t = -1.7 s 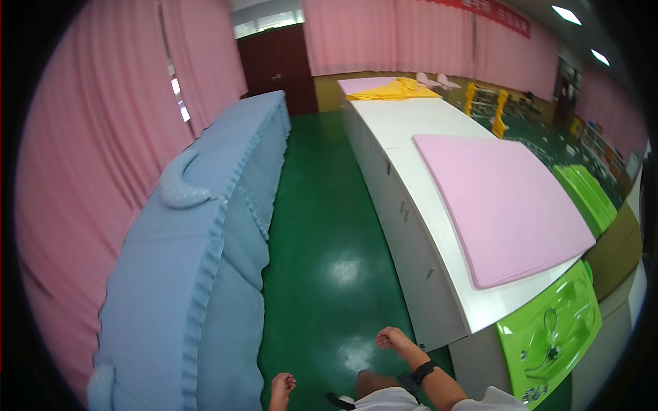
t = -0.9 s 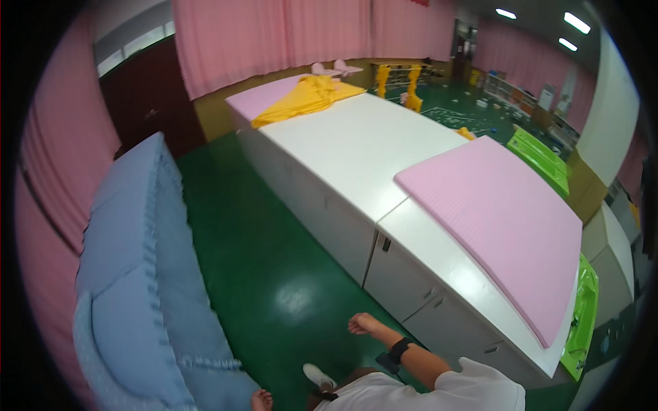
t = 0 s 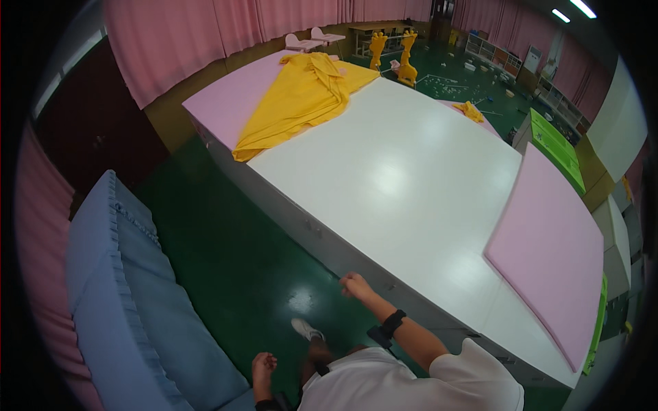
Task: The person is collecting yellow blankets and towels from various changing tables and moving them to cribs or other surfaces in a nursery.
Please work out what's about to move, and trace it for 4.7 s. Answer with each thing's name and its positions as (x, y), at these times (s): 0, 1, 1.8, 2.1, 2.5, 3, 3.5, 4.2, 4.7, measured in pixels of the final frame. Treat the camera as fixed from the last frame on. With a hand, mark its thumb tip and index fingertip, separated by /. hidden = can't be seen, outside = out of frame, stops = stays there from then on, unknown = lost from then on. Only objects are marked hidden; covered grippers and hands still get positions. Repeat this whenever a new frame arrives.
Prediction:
plain yellow sheet: (300, 99) (305, 102) (309, 89) (316, 90) (330, 99) (330, 125) (331, 121) (333, 91) (330, 96)
pink plastic chair panel: hidden (330, 59) (330, 59) (330, 59) (330, 59) (330, 59) (330, 59) (330, 59) (319, 85)
pink foam mat: (231, 103) (231, 103) (231, 103) (244, 90) (248, 81) (260, 71) (279, 58) stops
left hand: (264, 349)/(268, 351) (251, 159)/(242, 150) (246, 169)/(254, 173) (247, 143)/(253, 121) (237, 126)/(250, 106) (238, 101)/(249, 89) (314, 89)/(324, 78) (247, 113)/(244, 118) (321, 90)/(325, 89)
right hand: (341, 278)/(341, 280) (296, 193)/(312, 187) (287, 151)/(292, 149) (317, 150)/(322, 148) (350, 175)/(359, 174) (338, 238)/(349, 244) (317, 161)/(328, 155) (338, 143)/(356, 133) (335, 148)/(341, 148)

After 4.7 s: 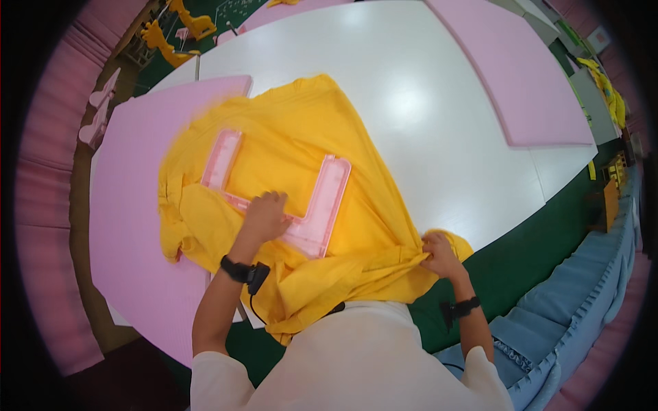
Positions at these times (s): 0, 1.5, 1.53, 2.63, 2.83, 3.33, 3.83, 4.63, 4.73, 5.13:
plain yellow sheet: (298, 195) (329, 204) (326, 206) (301, 204) (321, 212) (404, 269) (503, 304) (551, 304) (563, 294) (583, 257)
pink plastic chair panel: (278, 211) (268, 123) (267, 123) (157, 236) (158, 242) (158, 242) hidden hidden hidden hidden
left hand: (288, 212)/(284, 200) (269, 199)/(265, 180) (267, 194)/(264, 179) (180, 273)/(173, 268) (207, 264)/(198, 255) (379, 276)/(369, 239) (478, 321)/(483, 312) (564, 300)/(562, 297) (580, 286)/(577, 284) (588, 241)/(586, 243)
right hand: (424, 258)/(425, 250) (429, 249)/(436, 244) (429, 248)/(436, 244) (455, 246)/(457, 242) (492, 272)/(494, 268) (514, 354)/(517, 359) (500, 366)/(508, 363) (552, 310)/(548, 306) (556, 306)/(550, 300) (583, 275)/(582, 269)

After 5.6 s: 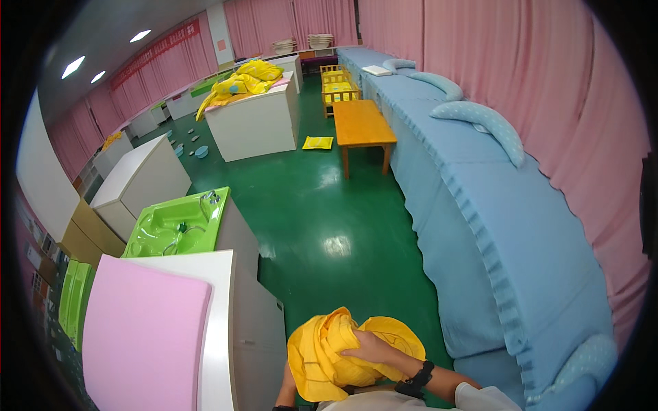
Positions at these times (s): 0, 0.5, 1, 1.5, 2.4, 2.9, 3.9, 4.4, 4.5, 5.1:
plain yellow sheet: (334, 354) (315, 216) (283, 160) (254, 138) (201, 126) (187, 123) (165, 126) (151, 131) (150, 131) (141, 133)
left hand: (302, 351)/(306, 347) (296, 226)/(294, 218) (273, 165)/(273, 168) (245, 140)/(247, 144) (199, 131)/(197, 137) (184, 126)/(186, 129) (162, 127)/(164, 129) (150, 132)/(150, 135) (149, 132)/(149, 135) (139, 134)/(140, 137)
right hand: (343, 352)/(345, 337) (315, 214)/(320, 206) (280, 158)/(285, 157) (256, 132)/(260, 134) (205, 119)/(206, 119) (188, 119)/(190, 119) (167, 123)/(168, 124) (153, 127)/(154, 128) (153, 127)/(154, 128) (142, 130)/(144, 130)

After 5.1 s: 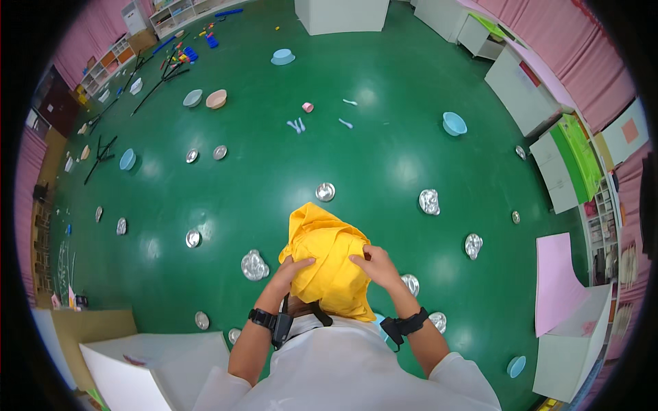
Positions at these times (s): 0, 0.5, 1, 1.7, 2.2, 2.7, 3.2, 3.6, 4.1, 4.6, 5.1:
plain yellow sheet: (327, 259) (368, 120) (393, 56) (394, 18) outside outside outside outside outside hidden hidden
left hand: (312, 257)/(311, 250) (362, 110)/(362, 114) (388, 51)/(387, 57) (391, 15)/(390, 19) outside outside outside outside outside (378, 21)/(380, 23) (394, 29)/(394, 30)
right hand: (352, 255)/(364, 258) (390, 127)/(392, 134) (408, 56)/(412, 62) (404, 17)/(404, 19) outside outside outside outside outside outside (346, 9)/(347, 10)

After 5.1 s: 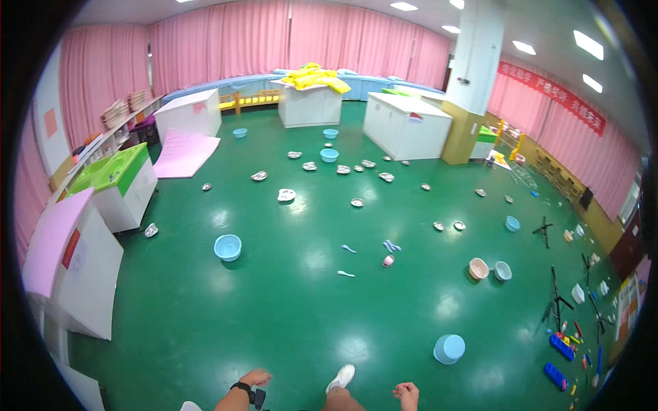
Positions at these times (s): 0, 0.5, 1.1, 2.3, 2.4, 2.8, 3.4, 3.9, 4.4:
left hand: (270, 374)/(268, 378) (277, 299)/(276, 304) (277, 209)/(275, 213) (283, 131)/(283, 133) (279, 129)/(279, 131) (267, 120)/(267, 122) (263, 106)/(263, 107) (266, 99)/(265, 100) (279, 80)/(279, 80)
right hand: (400, 386)/(398, 386) (373, 259)/(373, 262) (338, 190)/(337, 192) (313, 121)/(312, 121) (309, 119)/(308, 119) (295, 103)/(295, 104) (291, 93)/(296, 92) (294, 86)/(298, 81) (301, 87)/(304, 85)

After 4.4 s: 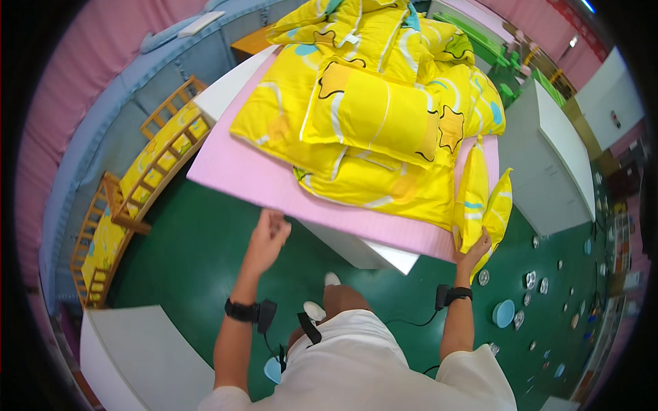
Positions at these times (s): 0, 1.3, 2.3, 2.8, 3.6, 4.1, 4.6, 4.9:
pair of yellow patterned pillows: (481, 206) (167, 141) (150, 152) (122, 166) (126, 183) stops
yellow patterned pillow: (370, 115) (173, 215) (128, 246) (121, 240) (101, 249) (84, 261) stops
left hand: (287, 225)/(282, 214) (154, 212)/(161, 211) (119, 232)/(123, 233) (106, 235)/(111, 238) (83, 237)/(86, 237) (65, 250)/(67, 250) (78, 260)/(79, 261) (102, 234)/(103, 236)
right hand: (466, 233)/(484, 225) (180, 130)/(188, 120) (126, 142)/(131, 139) (106, 171)/(107, 165) (99, 201)/(105, 201) (72, 216)/(74, 218) (145, 185)/(147, 184) (131, 205)/(134, 207)

